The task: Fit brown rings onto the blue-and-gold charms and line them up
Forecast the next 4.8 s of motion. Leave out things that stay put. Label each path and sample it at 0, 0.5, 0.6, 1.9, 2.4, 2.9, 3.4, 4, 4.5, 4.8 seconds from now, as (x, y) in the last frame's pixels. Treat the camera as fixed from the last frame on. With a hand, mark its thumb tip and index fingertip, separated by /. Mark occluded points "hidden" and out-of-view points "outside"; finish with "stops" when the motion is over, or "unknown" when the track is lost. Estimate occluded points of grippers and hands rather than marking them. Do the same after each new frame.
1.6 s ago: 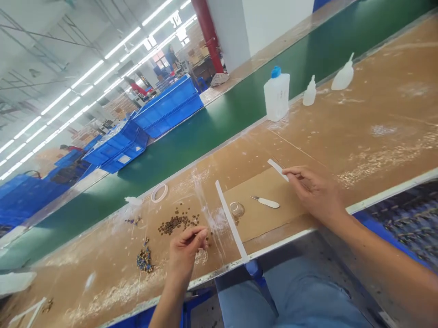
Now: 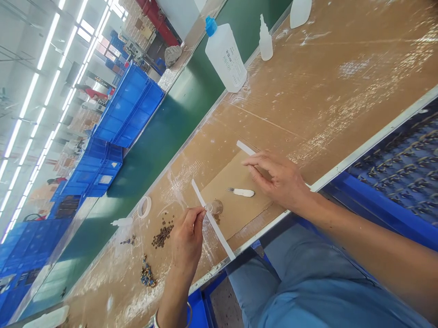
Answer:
blue-and-gold charm: (207, 209) (184, 244) (187, 257) (196, 251) (197, 251) (180, 250) (189, 175) (196, 174) stops
left hand: (202, 212)/(206, 212) (184, 248)/(184, 243) (186, 263)/(186, 258) (193, 257)/(199, 254) (194, 256)/(200, 252) (179, 255)/(182, 253) (186, 171)/(187, 171) (132, 275)/(132, 272) (144, 254)/(143, 251) (162, 269)/(163, 266)
right hand: (253, 166)/(243, 166) (254, 167)/(244, 166) (257, 167)/(248, 163) (220, 265)/(212, 266) (221, 265)/(212, 267) (213, 265)/(202, 268) (217, 258)/(206, 267) (215, 280)/(205, 280) (215, 272)/(204, 276) (214, 270)/(202, 274)

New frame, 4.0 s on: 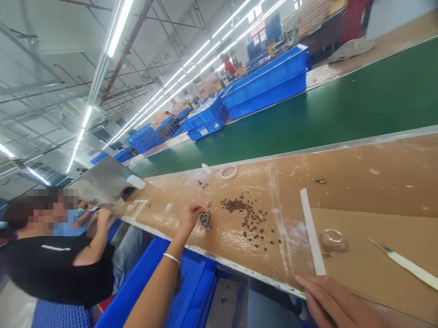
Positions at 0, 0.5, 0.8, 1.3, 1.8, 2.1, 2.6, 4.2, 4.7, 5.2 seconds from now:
blue-and-gold charm: hidden hidden (253, 228) (291, 279) (289, 287) (292, 292) (298, 300) (279, 285) stops
white-handled tweezers: (409, 267) (409, 267) (409, 267) (409, 267) (409, 267) (409, 267) (409, 267) (429, 269) (301, 293) (300, 293)
left hand: (204, 203)/(203, 201) (218, 198)/(216, 195) (253, 228)/(248, 225) (293, 283)/(286, 280) (292, 300)/(285, 290) (296, 302)/(291, 300) (295, 305)/(300, 312) (285, 287)/(276, 287) stops
right hand: (314, 296)/(297, 281) (317, 288)/(300, 277) (319, 286)/(303, 275) (299, 282)/(289, 281) (298, 291)/(291, 292) (301, 292)/(294, 298) (306, 299)/(300, 304) (416, 271)/(428, 268) (305, 292)/(293, 284) (299, 291)/(294, 290)

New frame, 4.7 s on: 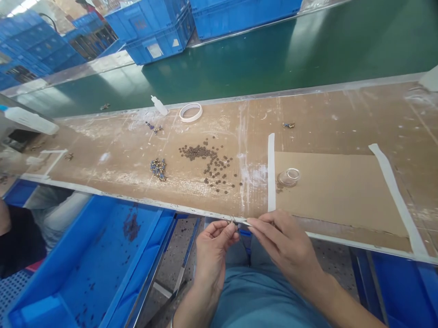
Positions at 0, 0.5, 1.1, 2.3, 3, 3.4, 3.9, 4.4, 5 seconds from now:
blue-and-gold charm: (233, 222) (233, 222) (233, 222) (229, 234) (289, 177) (304, 165) (304, 166) (261, 169) (231, 176)
white-handled tweezers: (252, 225) (249, 224) (245, 224) (259, 229) (371, 190) (355, 182) (352, 184) stops
left hand: (238, 223)/(229, 224) (237, 223)/(229, 223) (237, 223)/(229, 224) (235, 238)/(229, 232) (290, 182)/(282, 177) (299, 165)/(301, 169) (301, 162)/(297, 168) (260, 170)/(253, 166) (230, 176)/(227, 177)
right hand: (256, 225)/(247, 220) (250, 224)/(245, 223) (251, 225)/(247, 229) (260, 229)/(258, 233) (368, 182)/(352, 179) (358, 181)/(344, 180) (356, 182)/(344, 180) (362, 182)/(348, 179) (364, 184)/(346, 182)

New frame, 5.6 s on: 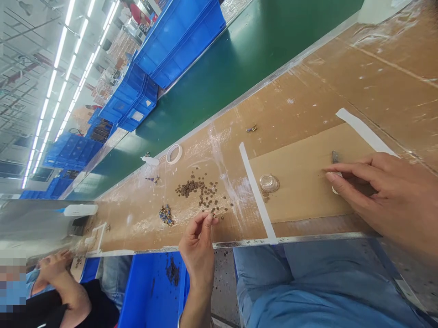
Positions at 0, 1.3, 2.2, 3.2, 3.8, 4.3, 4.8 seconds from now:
blue-and-gold charm: (214, 213) (225, 207) (227, 206) (225, 206) (251, 258) (256, 267) (260, 265)
left hand: (210, 216)/(209, 215) (221, 209)/(225, 210) (222, 209)/(225, 210) (224, 207)/(224, 210) (241, 267)/(246, 262) (248, 272)/(252, 270) (248, 277)/(260, 277)
right hand: (334, 174)/(327, 171) (336, 172)/(327, 170) (335, 172)/(328, 169) (342, 170)/(332, 167) (265, 261)/(252, 259) (267, 270)/(255, 271) (270, 264)/(259, 268)

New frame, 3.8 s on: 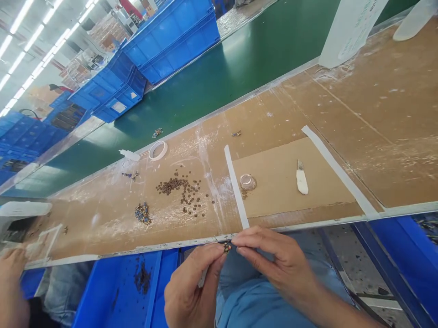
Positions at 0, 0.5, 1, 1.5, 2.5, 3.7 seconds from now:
blue-and-gold charm: (227, 246) (231, 253) (235, 252) (238, 257) (233, 251) (184, 232)
left hand: (218, 257)/(223, 250) (224, 260)/(228, 256) (224, 265)/(234, 261) (226, 275)/(242, 267) (229, 261)/(230, 256) (185, 235)/(182, 233)
right hand: (239, 248)/(228, 246) (240, 255)/(230, 256) (243, 249)/(234, 252) (243, 255)/(236, 258) (243, 252)/(234, 256) (216, 212)/(212, 218)

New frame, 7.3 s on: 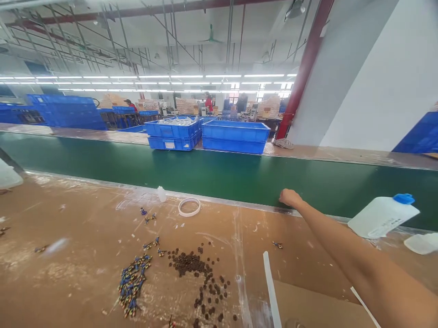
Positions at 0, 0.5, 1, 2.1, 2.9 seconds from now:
right hand: (274, 196)/(277, 194) (188, 223)/(190, 218) (232, 245)/(238, 248) outside outside

